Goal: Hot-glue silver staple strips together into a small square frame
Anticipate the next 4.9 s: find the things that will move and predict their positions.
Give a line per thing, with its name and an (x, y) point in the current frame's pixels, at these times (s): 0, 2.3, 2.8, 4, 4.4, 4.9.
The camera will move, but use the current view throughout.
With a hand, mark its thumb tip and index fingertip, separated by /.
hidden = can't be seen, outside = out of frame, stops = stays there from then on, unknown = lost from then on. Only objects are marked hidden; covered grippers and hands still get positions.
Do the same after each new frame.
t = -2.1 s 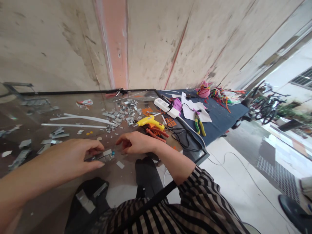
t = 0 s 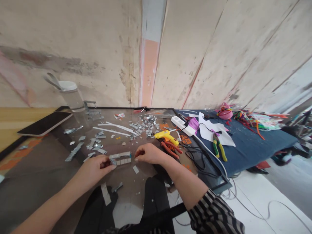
silver staple frame with teal spot: (120, 159) (120, 155) (117, 153) (115, 157) (113, 153) (112, 153)
right hand: (136, 160)/(135, 159) (131, 158)/(131, 157) (128, 157)/(129, 154) (123, 153)/(123, 150) (122, 153)/(122, 151) (122, 155)/(121, 152)

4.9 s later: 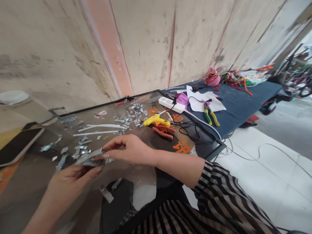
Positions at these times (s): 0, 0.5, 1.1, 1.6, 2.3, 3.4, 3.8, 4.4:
silver staple frame with teal spot: (93, 158) (94, 158) (96, 160) (97, 161) (98, 160) (88, 156) (47, 146) (47, 134)
left hand: (102, 167)/(100, 168) (102, 168)/(101, 168) (102, 169)/(102, 168) (101, 168)/(104, 166) (101, 168)/(104, 164) (90, 165)/(89, 166) (60, 152)/(59, 153) (47, 139)/(45, 140)
right hand: (102, 157)/(102, 153) (102, 156)/(101, 155) (100, 158)/(103, 155) (96, 160)/(102, 157) (102, 157)/(102, 155) (113, 145)/(107, 144) (116, 142)/(113, 141) (119, 143)/(115, 141)

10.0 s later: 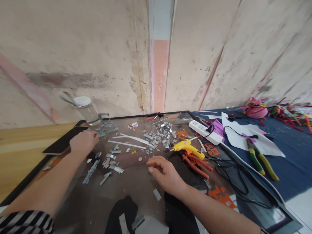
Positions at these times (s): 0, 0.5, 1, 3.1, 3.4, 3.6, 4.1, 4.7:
silver staple frame with teal spot: (99, 132) hidden hidden (95, 140) stops
long silver staple strip: (123, 224) (123, 224) (123, 224) (123, 224) (128, 227) (131, 221) (131, 230) (130, 229)
short silver staple strip: (157, 194) (157, 194) (157, 194) hidden (155, 190) (156, 187) (150, 193) (152, 196)
short dark silver staple strip: (138, 222) (138, 222) (138, 222) (138, 222) (138, 222) (138, 222) (141, 212) (144, 200)
right hand: (151, 170)/(146, 166) (151, 170)/(146, 166) (151, 170)/(146, 166) (164, 195)/(154, 193) (163, 192)/(153, 188) (162, 189)/(154, 187) (157, 194)/(152, 192) (156, 197)/(151, 192)

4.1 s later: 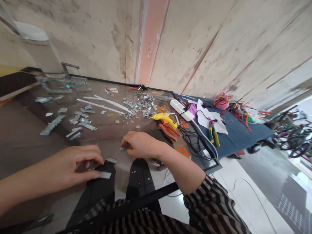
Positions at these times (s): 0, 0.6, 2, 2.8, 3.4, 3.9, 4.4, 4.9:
short dark silver staple strip: (113, 158) (116, 150) (114, 145) stops
left hand: (99, 170)/(101, 168) (114, 148)/(112, 149) (111, 150)/(111, 146) (111, 148)/(112, 146) stops
right hand: (130, 149)/(125, 148) (128, 150)/(124, 146) (120, 142)/(120, 144) (123, 147)/(126, 145) (120, 147)/(122, 144) (167, 119)/(168, 120) (169, 125)/(173, 124) (168, 124)/(172, 125)

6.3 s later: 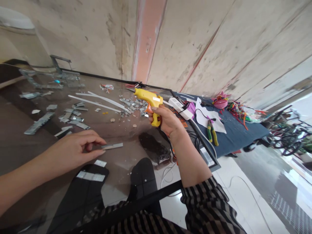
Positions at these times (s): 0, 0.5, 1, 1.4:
yellow hot glue gun: (150, 99) (142, 113) (139, 124) (139, 122)
right hand: (151, 109)/(151, 109) (147, 121)/(145, 117) (144, 133)/(141, 128) (144, 131)/(142, 127)

